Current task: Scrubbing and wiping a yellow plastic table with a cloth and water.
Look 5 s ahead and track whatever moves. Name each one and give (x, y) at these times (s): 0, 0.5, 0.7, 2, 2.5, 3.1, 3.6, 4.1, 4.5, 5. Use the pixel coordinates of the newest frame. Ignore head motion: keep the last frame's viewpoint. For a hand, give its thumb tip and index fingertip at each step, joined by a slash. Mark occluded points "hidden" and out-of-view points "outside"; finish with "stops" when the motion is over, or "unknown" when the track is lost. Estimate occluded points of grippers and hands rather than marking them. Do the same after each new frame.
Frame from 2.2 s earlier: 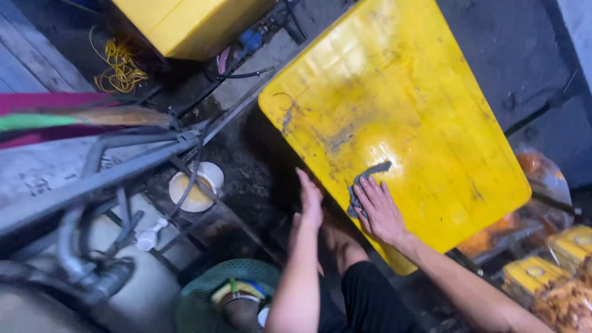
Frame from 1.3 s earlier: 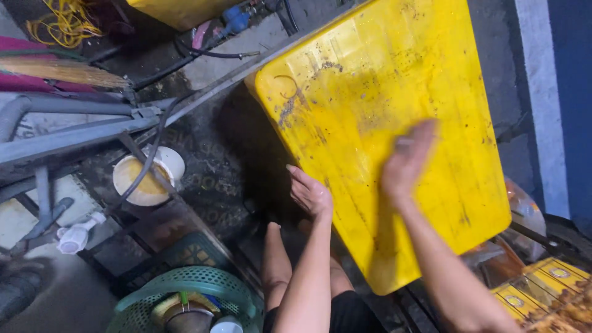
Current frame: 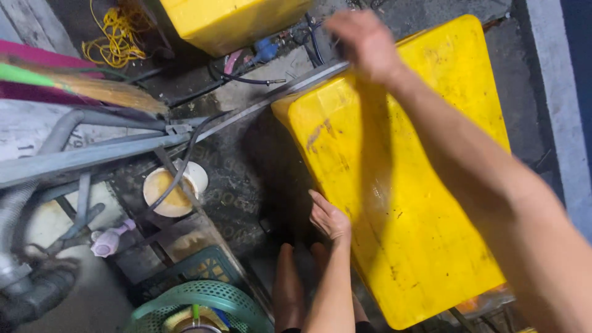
blue cleaning cloth: (340, 44) (406, 86) (575, 63) (336, 167) (341, 175) (340, 180) (301, 96) (322, 155) (361, 233) (417, 263)
left hand: (316, 191)/(322, 192) (315, 186)/(313, 184) (316, 189)/(312, 187) (315, 190)/(317, 187) (315, 190)/(322, 188) (322, 193)/(320, 189) (326, 193)/(320, 187) (330, 191)/(322, 185) (291, 176)/(327, 177) (293, 210)/(306, 199)
right hand: (350, 59)/(325, 30) (410, 110)/(407, 87) (564, 82)/(566, 54) (326, 176)/(307, 151) (334, 191)/(313, 162) (348, 192)/(328, 170) (292, 97)/(297, 95) (312, 188)/(303, 179) (360, 264)/(337, 242) (415, 261)/(400, 240)

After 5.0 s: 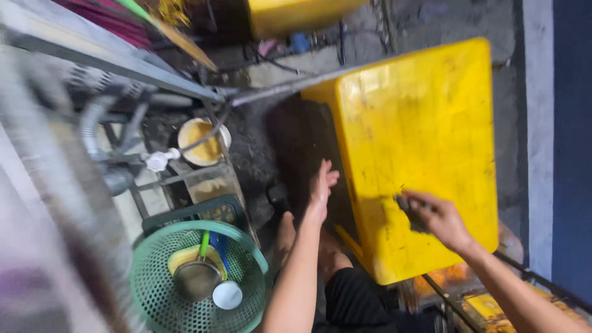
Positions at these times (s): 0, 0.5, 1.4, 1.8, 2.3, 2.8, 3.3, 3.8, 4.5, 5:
blue cleaning cloth: (413, 213) (241, 259) (51, 253) (36, 225) (64, 230) (42, 260) (17, 256) (59, 233) (50, 201) (59, 215)
left hand: (322, 163)/(329, 162) (153, 261)/(205, 221) (24, 281)/(12, 265) (46, 238)/(45, 224) (65, 238)/(47, 203) (53, 242)/(28, 213) (50, 255)/(31, 228) (62, 259)/(38, 238) (39, 233)/(14, 205) (55, 246)/(36, 223)
right hand: (412, 210)/(402, 196) (252, 198)/(202, 166) outside outside outside/(20, 248) outside outside (6, 265)/(28, 258) outside outside

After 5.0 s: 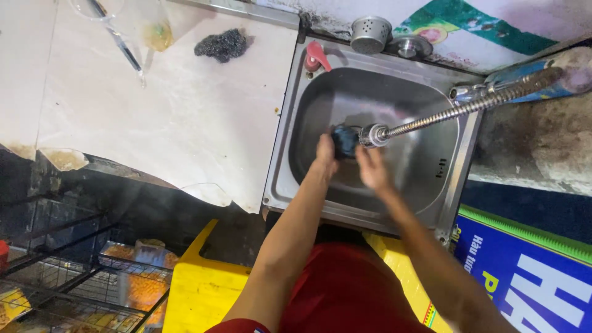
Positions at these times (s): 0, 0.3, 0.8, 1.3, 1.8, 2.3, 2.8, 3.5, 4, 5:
blue cleaning cloth: (344, 142) (346, 123) (331, 89) (336, 122) (341, 146) (348, 143) hidden hidden hidden (386, 155)
left hand: (330, 128)/(346, 126) (330, 115)/(327, 104) (309, 89)/(316, 45) (322, 115)/(321, 76) (331, 127)/(346, 130) (335, 126)/(348, 129) (159, 84)/(183, 79) (362, 140)/(380, 142) (375, 142)/(389, 140) (378, 136)/(399, 142)
right hand: (361, 147)/(363, 131) (353, 104)/(344, 108) (354, 82)/(336, 72) (355, 110)/(339, 104) (419, 127)/(440, 106) (444, 85)/(479, 57) (234, 37)/(235, 11) (367, 147)/(368, 139) (387, 143)/(383, 141) (408, 132)/(400, 133)

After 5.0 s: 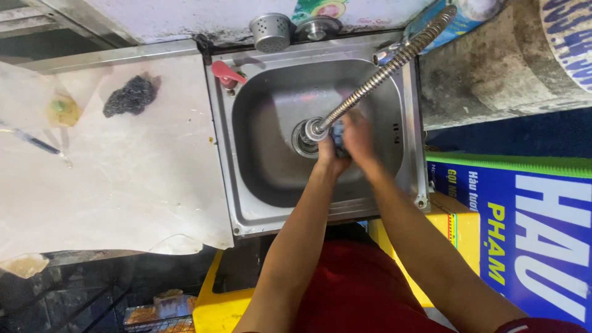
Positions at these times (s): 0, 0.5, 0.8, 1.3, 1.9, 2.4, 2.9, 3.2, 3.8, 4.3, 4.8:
blue cleaning cloth: (339, 138) hidden hidden hidden hidden hidden (356, 118) (371, 118) (328, 129) (294, 139) (295, 144)
left hand: (326, 121)/(348, 120) (319, 127)/(341, 120) (320, 127)/(337, 120) (324, 134)/(340, 127) (318, 131)/(338, 127) (317, 131)/(327, 121) (329, 141)/(347, 135) (294, 141)/(304, 136) (315, 134)/(332, 127) (292, 128)/(299, 126) (277, 123)/(298, 124)
right hand: (349, 109)/(342, 113) (326, 141)/(326, 125) (326, 132)/(328, 120) (326, 132)/(326, 119) (326, 131)/(322, 128) (323, 143)/(322, 126) (352, 112)/(348, 112) (359, 102)/(353, 111) (325, 126)/(326, 111) (359, 98)/(378, 69) (366, 74)/(382, 41)

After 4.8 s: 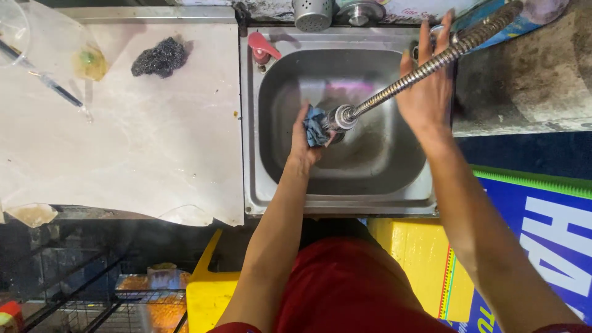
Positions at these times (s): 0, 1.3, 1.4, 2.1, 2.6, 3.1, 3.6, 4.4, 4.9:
blue cleaning cloth: (316, 127) (307, 125) (307, 124) (306, 136) (309, 134) (313, 131) (317, 128) (308, 119) (302, 113)
left hand: (302, 103)/(322, 107) (277, 116)/(278, 107) (285, 118)/(292, 111) (298, 111)/(316, 104) (304, 117)/(328, 107) (294, 110)/(311, 103) (287, 137)/(289, 134) (298, 106)/(321, 102) (288, 106)/(309, 105)
right hand: (404, 62)/(430, 28) (320, 102)/(299, 106) (317, 103)/(303, 106) (303, 133)/(299, 114) (306, 115)/(302, 99) (301, 120)/(296, 105) (317, 105)/(310, 109) (302, 132)/(303, 113) (306, 138)/(298, 124)

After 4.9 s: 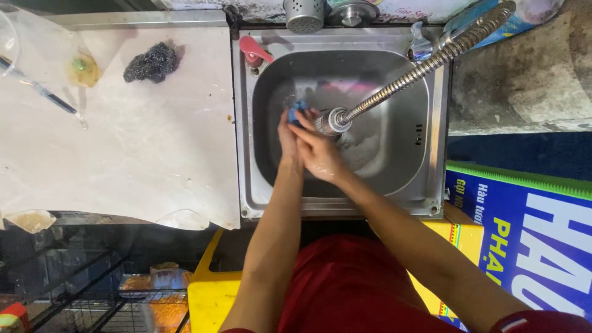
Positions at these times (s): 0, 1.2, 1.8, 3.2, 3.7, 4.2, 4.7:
blue cleaning cloth: (298, 113) (334, 155) (323, 111) outside outside outside outside
left hand: (284, 106)/(305, 105) (332, 128)/(341, 134) (277, 148)/(287, 144) outside outside outside (275, 330)/outside
right hand: (302, 139)/(294, 125) (348, 138)/(353, 124) (333, 104)/(318, 117) outside outside outside outside

